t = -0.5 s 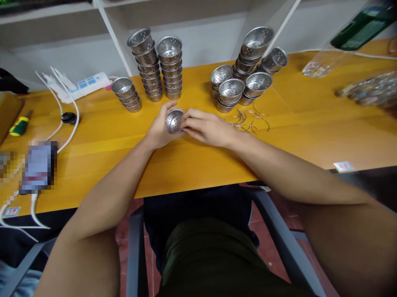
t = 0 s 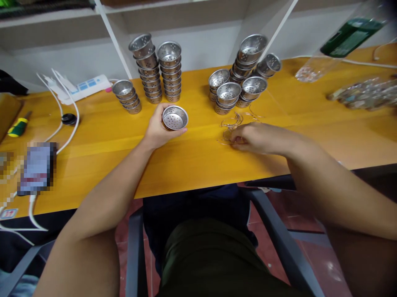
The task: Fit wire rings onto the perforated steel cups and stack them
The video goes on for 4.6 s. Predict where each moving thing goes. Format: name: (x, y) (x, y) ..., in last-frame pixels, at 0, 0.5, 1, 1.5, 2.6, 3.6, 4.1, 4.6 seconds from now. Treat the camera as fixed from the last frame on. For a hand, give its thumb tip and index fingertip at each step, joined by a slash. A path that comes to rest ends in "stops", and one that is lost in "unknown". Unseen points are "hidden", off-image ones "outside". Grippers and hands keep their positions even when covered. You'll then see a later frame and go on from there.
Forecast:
thin wire ring: hidden (226, 137) (219, 133) (218, 132) (190, 109) (184, 118) (184, 120) (183, 117)
left hand: (186, 132)/(172, 107) (185, 132)/(171, 108) (185, 125)/(169, 104) (184, 125)/(170, 99) (186, 133)/(176, 110) (194, 138)/(181, 116) (191, 135)/(179, 115) (190, 133)/(177, 111)
right hand: (235, 144)/(236, 146) (230, 147)/(231, 147) (228, 143)/(231, 143) (223, 141)/(225, 141) (181, 105)/(183, 107) (177, 116)/(179, 113) (183, 129)/(186, 122) (180, 127)/(182, 117)

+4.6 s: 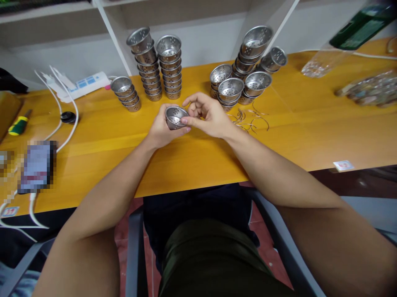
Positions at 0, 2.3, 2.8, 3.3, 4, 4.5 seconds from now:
perforated steel cup: (176, 118) (272, 97) stops
perforated steel cup: (122, 87) hidden (121, 96) (119, 93) (115, 88) (187, 119)
perforated steel cup: (127, 96) hidden hidden hidden (120, 102) (151, 106)
right hand: (180, 125)/(182, 115) (188, 124)/(191, 126) (188, 125)/(190, 127) (186, 124)/(191, 126) (186, 123)/(191, 124) (174, 134)/(181, 115)

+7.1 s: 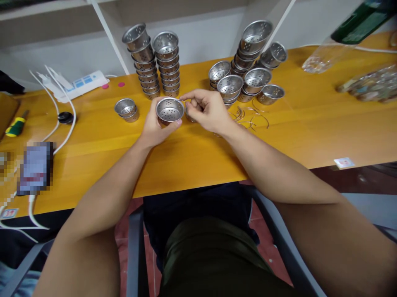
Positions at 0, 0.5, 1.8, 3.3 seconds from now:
perforated steel cup: (170, 111) (169, 113) (173, 118) (172, 115)
thin wire ring: (185, 106) (182, 104) (180, 117) (178, 114)
left hand: (179, 127)/(169, 100) (186, 128)/(168, 99) (188, 135)/(177, 108) (188, 128)/(173, 103)
right hand: (175, 109)/(178, 102) (176, 112)/(174, 102) (178, 129)/(183, 118) (177, 126)/(178, 113)

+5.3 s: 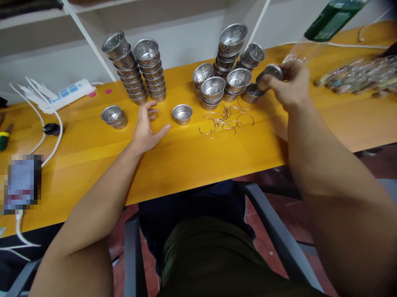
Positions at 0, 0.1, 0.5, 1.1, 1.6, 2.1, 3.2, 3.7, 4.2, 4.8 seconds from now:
perforated steel cup: (182, 115) (182, 115) (183, 113) (166, 119) (165, 118) (161, 119) (166, 121) (167, 124) (161, 123) (162, 121)
thin wire ring: hidden hidden hidden (211, 122) (206, 123) (190, 85) (174, 112) (170, 117) (168, 122) (167, 120)
left hand: (171, 130)/(156, 104) (171, 130)/(156, 104) (185, 147)/(183, 116) (173, 131)/(159, 104) (177, 130)/(163, 106) (176, 130)/(160, 108) (179, 136)/(166, 111) (181, 134)/(168, 115) (179, 133)/(167, 116) (178, 131)/(165, 112)

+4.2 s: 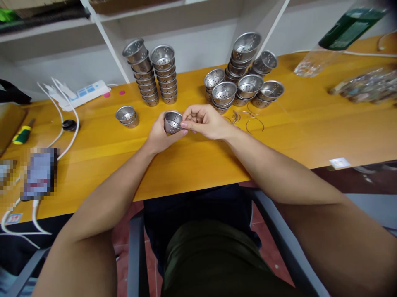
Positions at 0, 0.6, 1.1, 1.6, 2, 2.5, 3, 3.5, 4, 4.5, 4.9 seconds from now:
perforated steel cup: (174, 122) (174, 121) (173, 117) (240, 95) (277, 83) (279, 86) stops
perforated steel cup: (127, 116) (127, 116) (127, 116) (127, 116) (129, 112) (166, 117) (162, 117) (169, 118) (161, 113) (156, 110) (170, 117)
perforated steel cup: (131, 124) (131, 124) (131, 124) (132, 123) (133, 122) (159, 124) hidden hidden hidden hidden (150, 123)
thin wire ring: hidden hidden hidden hidden hidden (221, 129) (207, 118) (186, 106) (188, 104) (187, 103) (184, 106)
left hand: (189, 133)/(177, 117) (188, 132)/(175, 113) (188, 134)/(171, 106) (144, 109)/(111, 87) (139, 124)/(124, 112) (170, 129)/(160, 110) (177, 124)/(165, 114) (181, 129)/(171, 109) (177, 122)/(159, 108) (174, 119)/(149, 100) (188, 129)/(170, 106)
right hand: (180, 131)/(183, 124) (177, 130)/(179, 120) (171, 135)/(168, 117) unknown

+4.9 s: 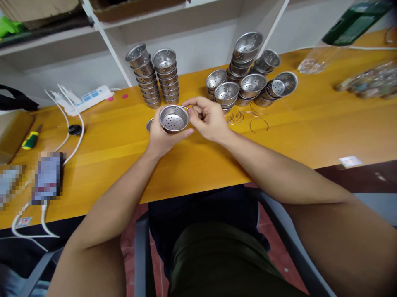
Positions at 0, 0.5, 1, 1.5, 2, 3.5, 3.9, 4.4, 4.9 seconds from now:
perforated steel cup: (174, 120) (180, 123) (180, 125) (177, 125) (176, 122) (262, 75) (256, 78) stops
thin wire ring: (187, 108) (187, 115) (184, 120) (183, 124) (182, 119) hidden hidden hidden hidden
left hand: (192, 131)/(173, 108) (195, 133)/(179, 112) (194, 135)/(181, 116) (191, 136)/(180, 116) (188, 133)/(176, 114) (168, 115)/(154, 99) (167, 134)/(149, 111) (165, 133)/(152, 114) (165, 134)/(149, 117)
right hand: (182, 112)/(180, 108) (181, 117)/(182, 118) (181, 118)/(181, 118) (183, 136)/(186, 126) (181, 129)/(180, 118) (253, 88)/(261, 69) (245, 94)/(256, 65) (247, 93)/(254, 66) (252, 87)/(255, 60)

